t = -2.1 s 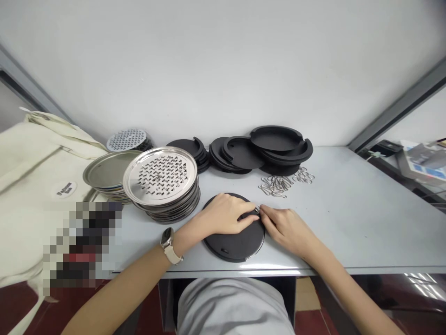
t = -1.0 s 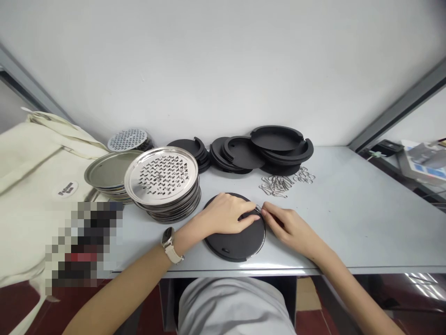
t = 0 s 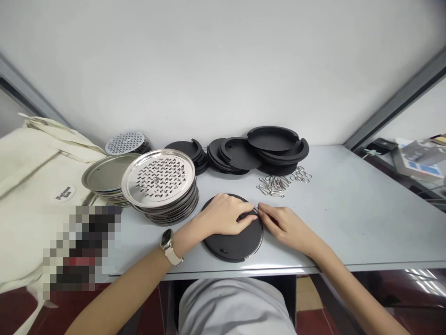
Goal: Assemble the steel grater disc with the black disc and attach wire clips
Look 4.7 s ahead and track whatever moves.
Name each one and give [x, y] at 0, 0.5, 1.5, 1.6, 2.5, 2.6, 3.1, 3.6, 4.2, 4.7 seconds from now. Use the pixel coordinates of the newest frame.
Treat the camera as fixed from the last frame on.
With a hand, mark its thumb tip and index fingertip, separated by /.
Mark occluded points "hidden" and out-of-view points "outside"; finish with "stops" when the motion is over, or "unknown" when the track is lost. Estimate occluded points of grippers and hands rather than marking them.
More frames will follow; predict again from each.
left hand: [254, 217]/[243, 217] [254, 217]/[245, 217] [254, 215]/[245, 215] [254, 215]/[245, 215] [256, 217]/[267, 203] [258, 218]/[267, 203] [257, 217]/[260, 209] [257, 216]/[260, 210] stops
right hand: [261, 213]/[266, 224] [260, 213]/[264, 223] [265, 212]/[275, 225] [264, 212]/[274, 224] [262, 212]/[265, 224] [262, 211]/[264, 224] [260, 210]/[262, 224] [260, 211]/[263, 226] [260, 212]/[261, 226] [260, 213]/[256, 222]

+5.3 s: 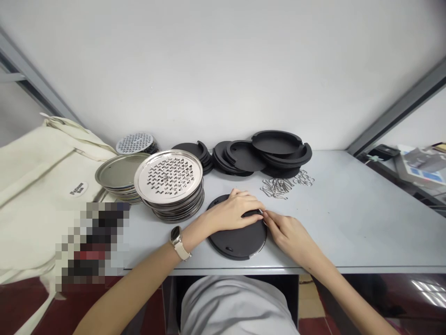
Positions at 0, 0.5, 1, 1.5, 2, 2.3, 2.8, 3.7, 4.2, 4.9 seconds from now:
right hand: [265, 214]/[262, 225] [265, 214]/[263, 226] [264, 215]/[263, 227] [265, 216]/[275, 229] [266, 215]/[275, 228] [267, 214]/[278, 227] [276, 211]/[288, 224] [265, 214]/[274, 229] stops

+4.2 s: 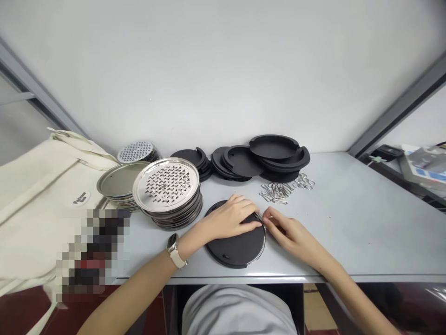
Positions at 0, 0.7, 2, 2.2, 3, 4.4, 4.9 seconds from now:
left hand: [260, 225]/[261, 217] [261, 226]/[264, 218] [261, 228]/[258, 215] [259, 227]/[248, 219] [254, 224]/[247, 219] [254, 224]/[248, 223] [254, 224]/[249, 222]
right hand: [265, 220]/[270, 230] [264, 224]/[271, 232] [266, 223]/[270, 228] [267, 222]/[271, 228] [261, 215]/[266, 226] [260, 217]/[269, 229] [261, 217]/[261, 225]

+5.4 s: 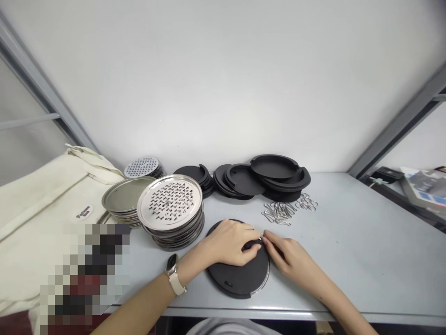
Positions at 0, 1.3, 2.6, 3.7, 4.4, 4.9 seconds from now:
left hand: [257, 247]/[253, 245] [258, 246]/[253, 245] [258, 247]/[251, 243] [257, 238]/[255, 238] [256, 239]/[260, 236] [256, 240]/[260, 236]
right hand: [264, 240]/[269, 252] [265, 240]/[271, 254] [273, 237]/[273, 240] [266, 241]/[266, 248] [266, 245]/[271, 252] [266, 247]/[274, 257]

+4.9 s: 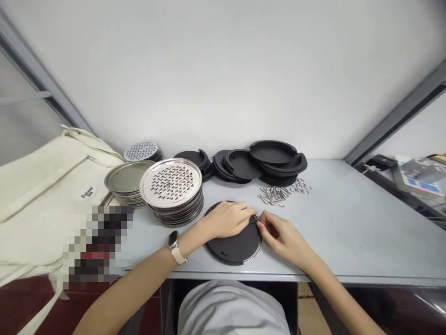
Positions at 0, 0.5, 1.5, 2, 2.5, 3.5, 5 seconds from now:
left hand: [250, 218]/[255, 215] [250, 218]/[256, 214] [249, 218]/[255, 216] [253, 226]/[257, 218] stops

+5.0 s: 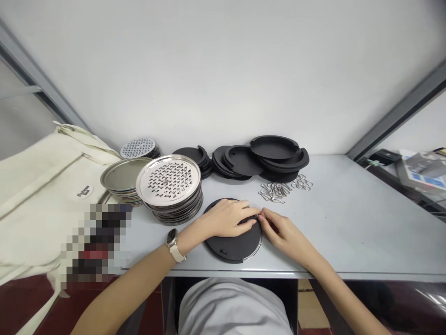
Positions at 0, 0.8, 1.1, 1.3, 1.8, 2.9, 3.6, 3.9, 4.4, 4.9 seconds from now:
left hand: [254, 222]/[258, 216] [255, 222]/[259, 217] [255, 222]/[259, 217] [255, 221]/[259, 217] [255, 221]/[259, 218] [254, 221]/[261, 218] [253, 209]/[249, 211] [252, 215]/[241, 215] [253, 222]/[262, 214] [254, 223]/[262, 218]

